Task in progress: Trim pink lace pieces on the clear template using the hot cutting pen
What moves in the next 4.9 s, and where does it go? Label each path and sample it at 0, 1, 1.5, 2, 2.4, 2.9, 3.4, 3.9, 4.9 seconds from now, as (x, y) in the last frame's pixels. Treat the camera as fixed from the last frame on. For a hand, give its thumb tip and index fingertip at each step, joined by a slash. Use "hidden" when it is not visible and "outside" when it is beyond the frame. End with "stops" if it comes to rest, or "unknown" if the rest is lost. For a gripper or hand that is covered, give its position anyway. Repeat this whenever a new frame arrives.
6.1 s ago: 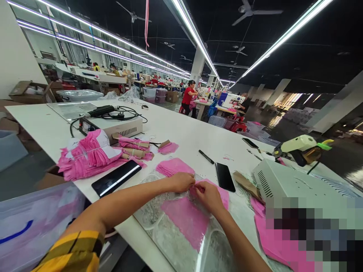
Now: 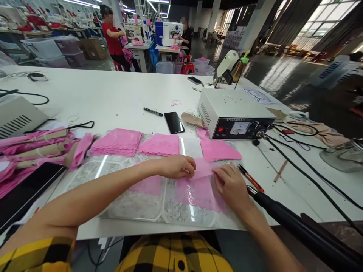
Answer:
pink mesh fabric piece: (201, 171) (196, 188) (196, 189) (197, 193) stops
pink mesh fabric piece: hidden hidden hidden (221, 150) (221, 150) (220, 150) (217, 151) (172, 162) (155, 181)
left hand: (189, 175)/(190, 181) (175, 194)/(178, 199) (181, 188)/(182, 192) (207, 155)/(207, 157) (211, 154)/(208, 153) (212, 154)/(210, 151) (203, 157)/(204, 163) (166, 159)/(170, 171) (138, 183)/(146, 174)
right hand: (215, 173)/(210, 172) (214, 206)/(204, 200) (215, 206)/(205, 201) (214, 208)/(208, 200) (215, 209)/(208, 200) (220, 192)/(215, 183) (215, 159)/(213, 153) (181, 164)/(171, 162) (169, 173)/(169, 177)

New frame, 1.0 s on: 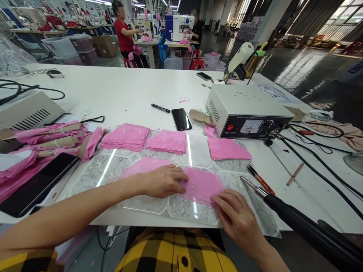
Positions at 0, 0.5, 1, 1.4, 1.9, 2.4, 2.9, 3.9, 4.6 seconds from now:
pink mesh fabric piece: hidden hidden (230, 149) (229, 149) (229, 149) (225, 149) (179, 158) (163, 176) (152, 173)
left hand: (181, 190)/(183, 195) (186, 185)/(187, 189) (214, 153)/(214, 155) (218, 152)/(216, 151) (220, 152)/(218, 150) (211, 155)/(212, 161) (173, 155)/(176, 167) (144, 176)/(153, 169) (130, 170)/(141, 163)
right hand: (220, 205)/(210, 198) (221, 205)/(211, 199) (220, 207)/(214, 198) (221, 208)/(214, 199) (227, 192)/(222, 182) (223, 158)/(221, 152) (188, 161)/(178, 158) (175, 169)/(175, 173) (166, 179)/(161, 178)

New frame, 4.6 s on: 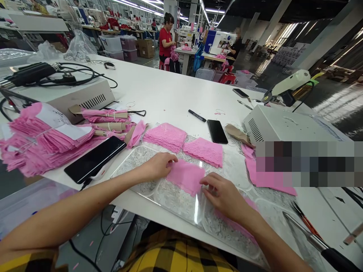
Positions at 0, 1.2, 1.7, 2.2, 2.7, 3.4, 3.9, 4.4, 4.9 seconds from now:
black hot cutting pen: (337, 261) (337, 261) (337, 261) (337, 261) (337, 261) (337, 261) outside outside outside
left hand: (167, 166)/(176, 162) (162, 179)/(175, 178) (226, 214)/(237, 210) (220, 217)/(236, 208) (226, 225)/(238, 216) (252, 235)/(269, 234) (249, 235)/(267, 235) (252, 241)/(265, 237) (250, 240)/(264, 238)
right hand: (205, 186)/(199, 184) (227, 201)/(218, 197) (289, 253)/(281, 241) (284, 255)/(281, 245) (289, 257)/(286, 248) (303, 266)/(297, 254) outside outside outside

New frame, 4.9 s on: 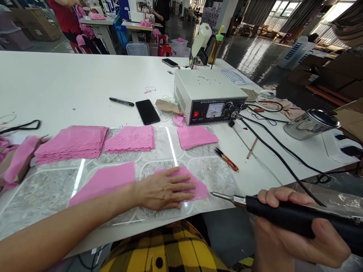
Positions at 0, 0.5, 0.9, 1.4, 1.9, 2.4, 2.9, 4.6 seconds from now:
black hot cutting pen: (303, 219) (300, 222) (299, 222) (257, 226) (214, 229) (211, 229) (190, 232) (170, 228)
left hand: (182, 208)/(195, 197) (182, 209)/(195, 197) (182, 209)/(195, 197) (155, 194)/(171, 185) (142, 203)/(160, 198) (143, 205)/(162, 203) (145, 205)/(162, 203) (107, 209)/(126, 196)
right hand: (318, 225)/(295, 200) (301, 224)/(281, 202) (292, 218)/(278, 203) unknown

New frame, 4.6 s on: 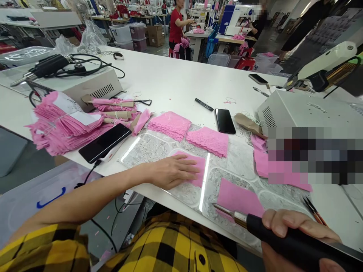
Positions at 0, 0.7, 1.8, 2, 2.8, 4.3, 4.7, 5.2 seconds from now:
black hot cutting pen: (298, 246) (289, 222) (283, 212) (284, 212) (283, 211) (280, 208) (279, 207) (283, 206)
left hand: (187, 180)/(199, 180) (184, 190)/(195, 178) (186, 196)/(198, 177) (186, 196)/(199, 177) (186, 196)/(197, 174) (187, 197)/(198, 174) (187, 197)/(198, 175) (183, 189)/(194, 170)
right hand: (326, 256)/(303, 231) (275, 215)/(264, 196) (271, 209)/(261, 192) (272, 208)/(262, 190) (271, 207)/(261, 190) (267, 203)/(258, 188) (263, 200)/(256, 189) (272, 201)/(262, 186)

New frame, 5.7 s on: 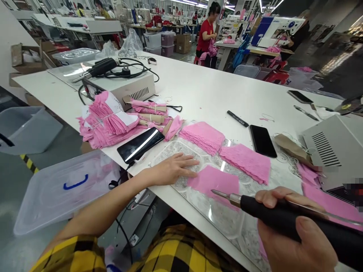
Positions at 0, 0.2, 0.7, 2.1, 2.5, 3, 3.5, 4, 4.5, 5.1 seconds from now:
black hot cutting pen: (303, 227) (280, 213) (258, 202) (263, 194) (296, 183) (287, 178) (352, 199) (352, 203) outside outside
left hand: (176, 170)/(196, 177) (178, 172)/(197, 179) (180, 173)/(197, 179) (172, 174)/(187, 180) (185, 183)/(195, 183) (184, 183)/(195, 184) (182, 181)/(195, 182) stops
right hand: (299, 218)/(289, 202) (265, 201)/(258, 188) (239, 192)/(237, 181) (239, 179)/(239, 174) (268, 166)/(266, 162) (258, 162)/(258, 161) (310, 178)/(307, 173) (314, 183)/(310, 179) (333, 198)/(325, 191) (335, 212)/(327, 202)

